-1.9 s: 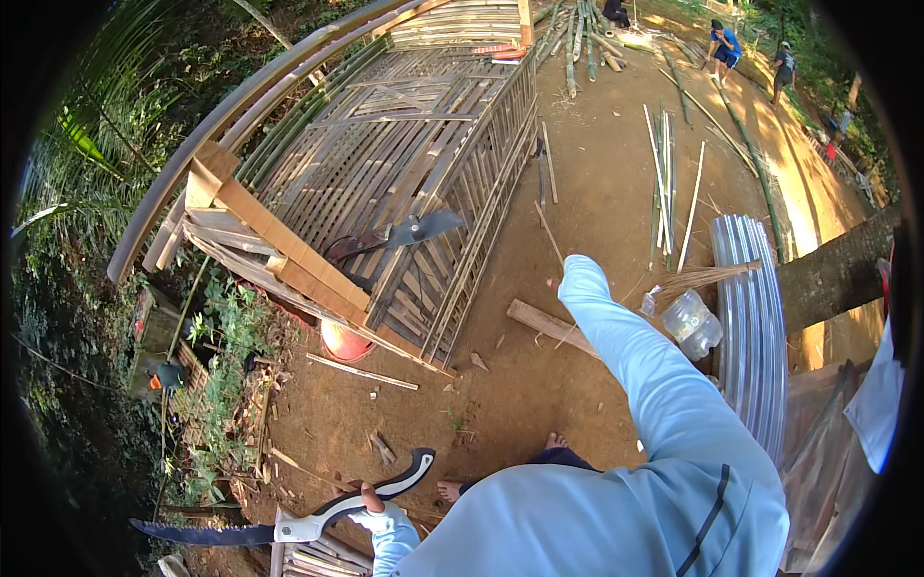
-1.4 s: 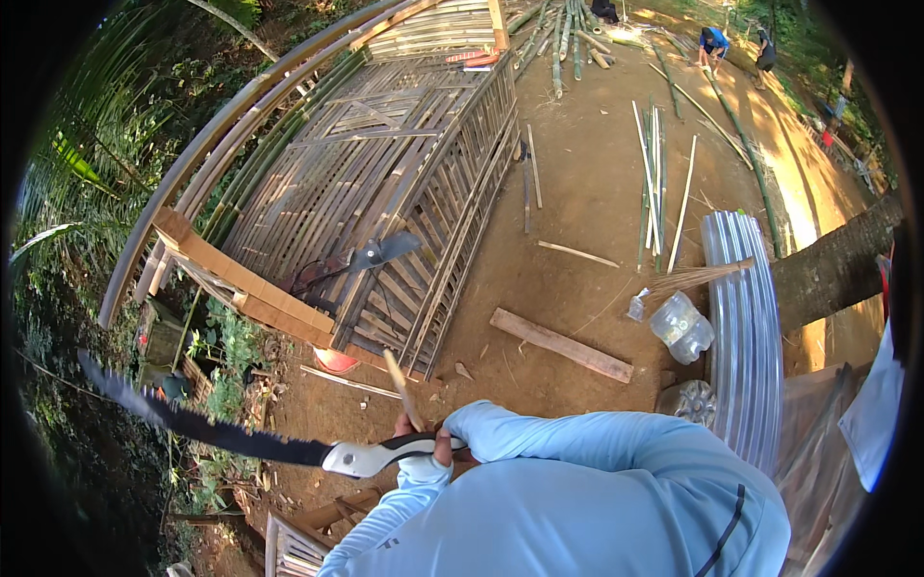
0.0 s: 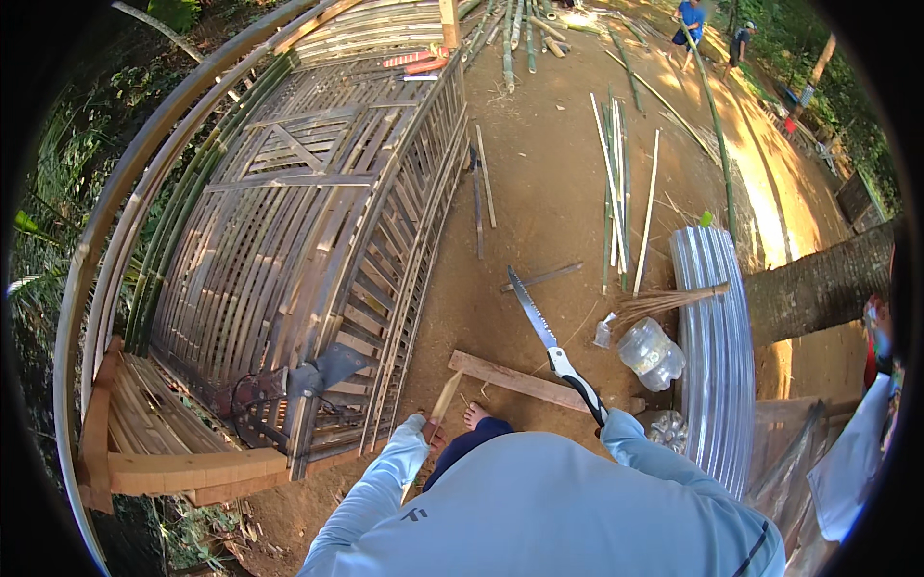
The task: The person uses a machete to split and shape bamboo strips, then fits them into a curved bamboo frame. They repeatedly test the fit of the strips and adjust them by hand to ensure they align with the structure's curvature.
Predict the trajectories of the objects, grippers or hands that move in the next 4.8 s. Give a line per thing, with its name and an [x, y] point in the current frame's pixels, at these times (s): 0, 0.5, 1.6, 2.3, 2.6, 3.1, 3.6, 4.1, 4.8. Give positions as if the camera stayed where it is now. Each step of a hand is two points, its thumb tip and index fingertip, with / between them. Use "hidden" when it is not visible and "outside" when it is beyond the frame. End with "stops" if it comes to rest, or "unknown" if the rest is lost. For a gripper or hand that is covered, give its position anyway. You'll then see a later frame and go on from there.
folding pruning saw with black-and-white handle: [556, 356] [361, 213] [302, 213] stops
machete with orange handle: [413, 69] [413, 69] [389, 72] [399, 65] [489, 105] [459, 71] [437, 148] [437, 155] [443, 154]
flat bamboo strip with pointed end: [439, 410] [418, 365] [436, 254] [425, 190] [426, 150] [445, 83] [452, 60] [452, 72] [455, 76]
left hand: [434, 416]/[440, 422] [415, 377]/[423, 383] [429, 243]/[437, 256] [422, 176]/[427, 193] [426, 135]/[429, 147] [487, 84]/[444, 89] [509, 62]/[441, 66] [507, 77]/[430, 81] [504, 86]/[461, 78]
right hand: [597, 434]/[609, 423] [467, 258]/[474, 244] [429, 62]/[428, 63] [445, 71]/[447, 66] [511, 130]/[509, 125] [505, 93]/[501, 86] [491, 95]/[478, 85] [486, 99]/[476, 86] [478, 101]/[477, 84]

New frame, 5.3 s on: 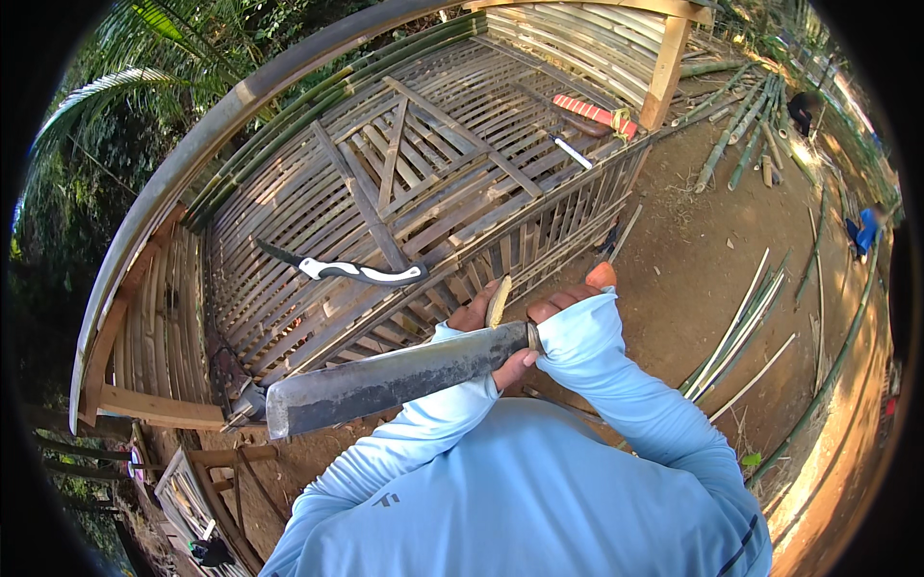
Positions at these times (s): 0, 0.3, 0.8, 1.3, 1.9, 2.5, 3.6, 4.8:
machete with orange handle: [436, 368] [435, 357] [437, 337] [440, 336] [439, 346] [442, 327] [443, 338] [464, 291]
flat bamboo strip with pointed end: [497, 306] [493, 301] [486, 291] [485, 292] [491, 297] [489, 296] hidden [479, 335]
left hand: [538, 358]/[493, 280] [533, 344]/[499, 304] [524, 330]/[494, 310] [526, 326]/[491, 314] [527, 348]/[504, 309] [513, 334]/[495, 314] [520, 344]/[504, 320] [498, 358]/[497, 306]
right hand: [528, 332]/[542, 321] [526, 328]/[536, 314] [521, 313]/[527, 300] [523, 309]/[525, 297] [530, 315]/[534, 301] [538, 310]/[536, 296] [533, 317]/[534, 305] [558, 329]/[560, 316]

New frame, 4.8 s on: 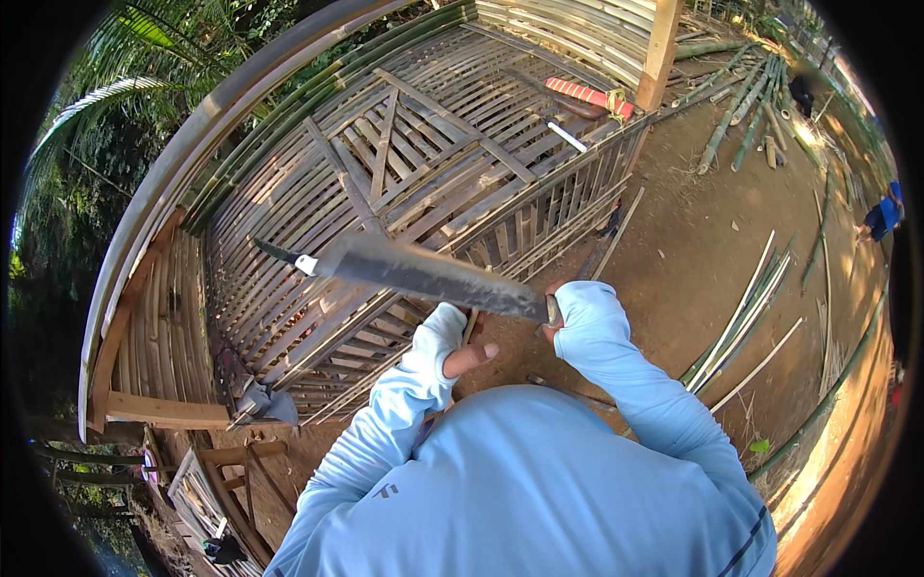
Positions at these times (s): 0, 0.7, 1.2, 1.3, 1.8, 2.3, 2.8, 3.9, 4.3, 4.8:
machete with orange handle: [455, 283] [447, 338] [456, 342] [456, 343] [457, 339] [451, 334] [451, 328] [622, 246] [644, 221] [632, 182]
flat bamboo strip with pointed end: [469, 327] [498, 300] [504, 304] [503, 305] [496, 305] [488, 305] hidden [451, 308] [446, 310] [510, 293]
left hand: [488, 351]/[488, 297] [526, 356]/[490, 285] [533, 360]/[511, 313] [535, 360]/[512, 315] [527, 351]/[503, 323] [521, 349]/[509, 329] [522, 340]/[505, 317] [274, 313]/[306, 304] [290, 325]/[316, 312] [509, 309]/[494, 275]
right hand: [552, 319]/[554, 306] [547, 340]/[542, 328] [543, 328]/[549, 317] [546, 328]/[548, 321] [540, 316]/[547, 316] [545, 340]/[541, 327] [546, 328]/[542, 315] [576, 308]/[584, 293] [574, 285]/[586, 272] [560, 272]/[576, 259]

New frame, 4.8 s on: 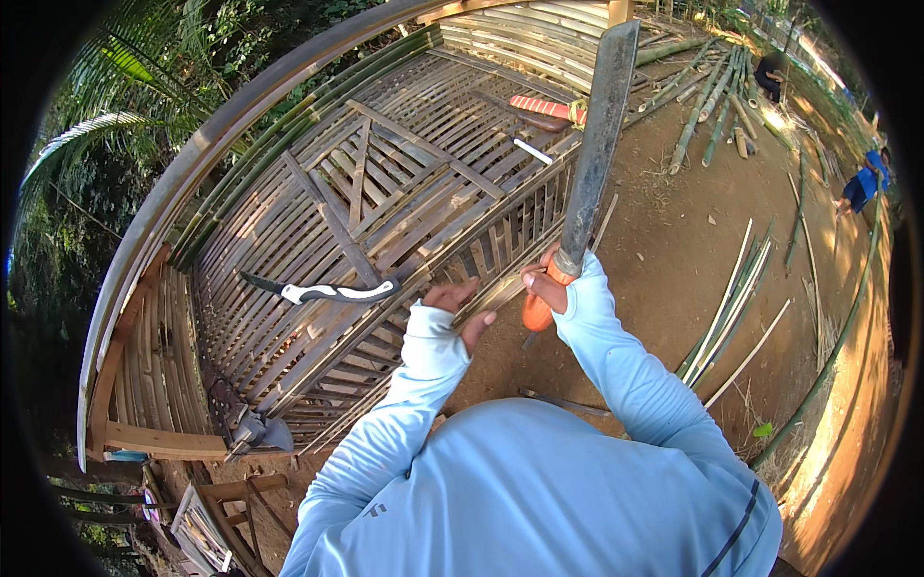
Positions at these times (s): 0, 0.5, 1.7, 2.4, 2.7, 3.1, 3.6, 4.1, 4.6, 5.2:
machete with orange handle: [589, 185] [584, 176] [466, 287] [435, 331] [432, 331] [430, 335] [425, 348] [430, 354] [430, 346] [423, 365]
flat bamboo strip with pointed end: [484, 303] [473, 313] [497, 262] [500, 285] [498, 285] [490, 291] [490, 302] [492, 308] [490, 308] [487, 318]
left hand: [484, 318]/[467, 287] [463, 309]/[459, 313] [501, 304]/[486, 268] [527, 344]/[488, 271] [522, 340]/[503, 302] [511, 344]/[499, 323] [511, 354]/[497, 325] [513, 361]/[498, 338] [506, 354]/[495, 336] [509, 364]/[479, 321]
right hand: [529, 278]/[543, 263] [527, 279]/[544, 262] [561, 325]/[565, 300] [541, 330]/[542, 321] [530, 327]/[535, 316] [524, 330]/[530, 323] [526, 335]/[529, 331] [526, 337]/[533, 329] [523, 340]/[525, 328] [511, 348]/[530, 339]

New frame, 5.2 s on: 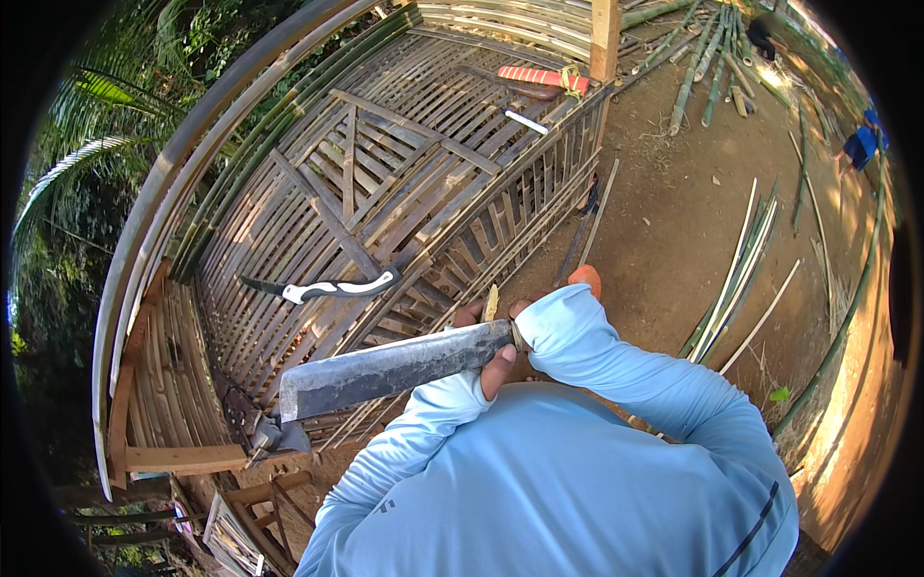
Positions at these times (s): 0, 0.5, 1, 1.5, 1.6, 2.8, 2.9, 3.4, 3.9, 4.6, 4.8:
machete with orange handle: [429, 358] [433, 353] [422, 363] [424, 364] [424, 363] [431, 357] [432, 355] [433, 345] [492, 216] [544, 293] [538, 281]
flat bamboo strip with pointed end: [491, 304] [493, 303] [483, 306] [482, 311] [483, 310] [485, 311] [486, 309] [486, 309] [463, 334] [445, 366] [451, 348]
left hand: [517, 352]/[484, 307] [518, 347]/[492, 316] [517, 347]/[485, 307] [522, 347]/[479, 315] [521, 347]/[479, 316] [507, 356]/[495, 326] [507, 354]/[497, 327] [507, 345]/[495, 326] [493, 339]/[469, 351] [446, 299]/[455, 334] [441, 291]/[455, 331]
right hand: [519, 332]/[539, 321] [521, 321]/[529, 319] [513, 343]/[519, 339] [519, 332]/[524, 331] [518, 332]/[521, 331] [518, 322]/[523, 320] [520, 322]/[523, 318] [521, 316]/[523, 310] [570, 274]/[570, 272] [572, 361]/[587, 351] [571, 336]/[582, 334]

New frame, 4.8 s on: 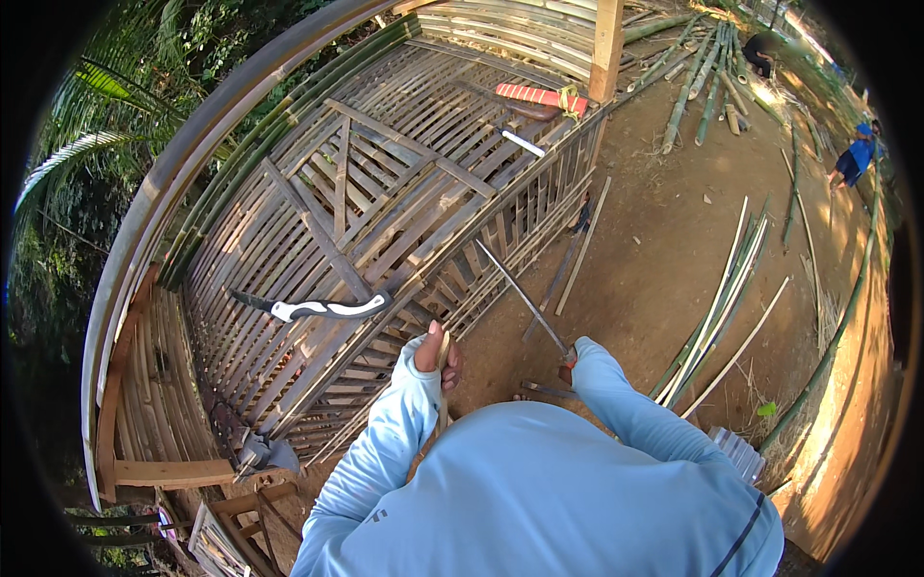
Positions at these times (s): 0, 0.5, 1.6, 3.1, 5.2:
machete with orange handle: [528, 304] [500, 174] [475, 149] stops
flat bamboo strip with pointed end: [443, 378] [421, 358] [340, 455] [549, 338] [539, 167]
left hand: [434, 322]/[447, 360] [417, 338]/[422, 355] [261, 504]/[285, 488] [446, 339]/[444, 341] [538, 212]/[528, 201]
right hand: [560, 361]/[571, 359] [532, 215]/[542, 215] [419, 295]/[403, 272] [640, 324]/[646, 323] [579, 159]/[576, 148]

